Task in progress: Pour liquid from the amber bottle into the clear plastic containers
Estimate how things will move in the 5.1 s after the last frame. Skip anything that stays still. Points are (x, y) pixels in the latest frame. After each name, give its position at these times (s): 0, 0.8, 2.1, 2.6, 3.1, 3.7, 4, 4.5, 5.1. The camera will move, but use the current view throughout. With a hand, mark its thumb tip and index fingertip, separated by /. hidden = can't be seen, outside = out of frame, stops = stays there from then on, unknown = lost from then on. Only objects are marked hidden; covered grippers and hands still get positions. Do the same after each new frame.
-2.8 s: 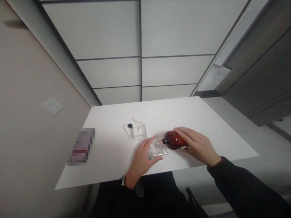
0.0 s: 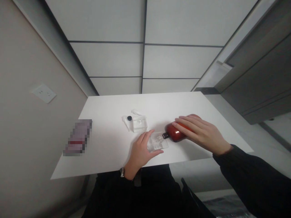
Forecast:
right hand: (185, 128)/(174, 124) (186, 127)/(174, 123) (188, 127)/(172, 124) (188, 127)/(172, 125) (187, 127)/(171, 125) (186, 127)/(171, 125) (186, 127)/(170, 126) (186, 127)/(169, 126) (184, 127)/(166, 128)

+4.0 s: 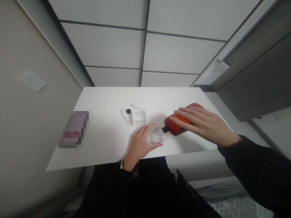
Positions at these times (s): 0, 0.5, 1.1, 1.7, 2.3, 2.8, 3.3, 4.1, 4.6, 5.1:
amber bottle: (184, 120) (183, 120) (181, 120) (180, 120) (179, 120) (178, 120) (177, 119) (174, 120) (173, 120) (172, 121)
right hand: (187, 120)/(172, 119) (187, 120)/(171, 119) (185, 121)/(168, 121) (185, 121)/(166, 121) (186, 120)/(162, 121) (184, 120)/(163, 121) (179, 121)/(162, 122) (173, 123)/(160, 125) unknown

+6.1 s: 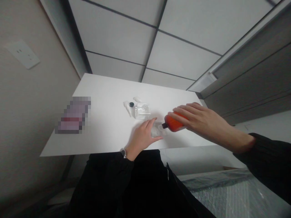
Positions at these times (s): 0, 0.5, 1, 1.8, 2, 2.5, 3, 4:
amber bottle: (181, 119) (184, 123) (188, 124) (174, 138) (160, 136) (152, 129) (155, 128) (157, 130)
clear square plastic container: (158, 130) (155, 129) (161, 124) (162, 114) stops
black bottle cap: (131, 105) (131, 105) (131, 105) (131, 105) (131, 105) (132, 103) (165, 118) (156, 123)
left hand: (162, 138)/(157, 119) (154, 134)/(154, 116) (161, 129)/(162, 115) (131, 108)/(130, 103) (128, 104)/(129, 100) (132, 105)/(136, 103) (168, 121)/(170, 113) (158, 123)/(159, 124)
right hand: (184, 119)/(168, 116) (175, 130)/(181, 114) (179, 127)/(186, 115) (166, 143)/(171, 130) (153, 143)/(157, 127) (147, 138)/(151, 121) (148, 137)/(153, 120) (147, 138)/(153, 119)

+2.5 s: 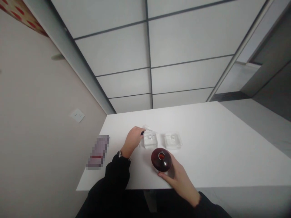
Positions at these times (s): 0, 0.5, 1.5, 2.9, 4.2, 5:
amber bottle: (162, 162) (163, 161) (166, 164) (166, 163) (194, 128) (194, 128)
black bottle cap: (142, 133) (161, 153) (162, 156) (160, 155) (199, 119) (199, 119)
white pump top with tube: (138, 136) (138, 136) (138, 136) (138, 136) (132, 130) (149, 133)
left hand: (143, 134)/(146, 132) (162, 158)/(164, 149) (160, 157)/(161, 158) (163, 161)/(159, 153) (134, 127)/(132, 123) (150, 134)/(149, 130)
right hand: (159, 172)/(162, 151) (159, 172)/(162, 150) (157, 173)/(161, 150) (158, 173)/(161, 150) (202, 139)/(211, 131) (206, 139)/(209, 135)

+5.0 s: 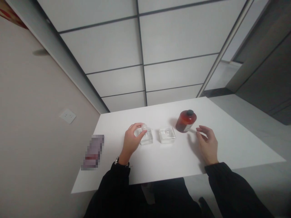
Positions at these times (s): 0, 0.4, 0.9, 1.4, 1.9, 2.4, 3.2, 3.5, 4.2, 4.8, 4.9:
clear square plastic container: (146, 137) (146, 137) (147, 140) (146, 143) (147, 144) (148, 143) (147, 144) (148, 144) (149, 143) (144, 140) (143, 140)
white pump top with tube: (144, 129) (145, 132) (147, 137) (147, 139) (147, 139) (148, 138) (148, 139) (149, 139) (149, 139) (144, 138) (143, 138)
left hand: (145, 130)/(144, 127) (146, 134)/(145, 129) (150, 145)/(146, 131) (151, 149)/(146, 137) (151, 149)/(146, 136) (153, 150)/(147, 136) (152, 150)/(147, 136) (152, 150)/(148, 137) (153, 149)/(148, 138) (148, 147)/(144, 134) (146, 146)/(142, 133)
right hand: (197, 132)/(199, 128) (198, 132)/(199, 128) (189, 135)/(188, 133) (147, 141)/(143, 140) (148, 141)/(140, 138) (150, 142)/(144, 139) (145, 146)/(143, 136) (146, 145)/(143, 131) (148, 143)/(146, 138) (139, 124)/(141, 120) (138, 125)/(141, 121)

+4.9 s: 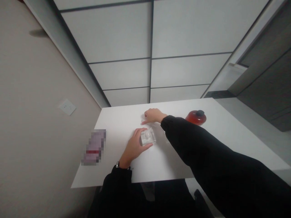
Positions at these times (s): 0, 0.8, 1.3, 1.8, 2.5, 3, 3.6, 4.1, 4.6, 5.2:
clear square plastic container: (179, 135) (179, 135) (175, 139) (173, 140) (173, 139) (174, 140) (175, 140) (173, 137) (168, 135) (165, 135)
white pump top with tube: (144, 117) (200, 120) (185, 135) (178, 138) (181, 137) (182, 137) (183, 136) (179, 133) (172, 130) (169, 130)
left hand: (151, 143)/(147, 130) (178, 149)/(172, 129) (175, 144)/(168, 127) (172, 146)/(165, 129) (171, 146)/(165, 129) (172, 146)/(165, 128) (171, 149)/(165, 131) (149, 133)/(143, 126) (150, 133)/(149, 130) (152, 132)/(150, 129)
right hand: (142, 121)/(145, 117) (189, 119)/(186, 113) (177, 135)/(173, 131) (169, 142)/(178, 122) (173, 141)/(172, 131) (172, 138)/(170, 134) (171, 136)/(169, 133) (168, 135)/(166, 130) (164, 132)/(162, 130) (162, 132)/(159, 128)

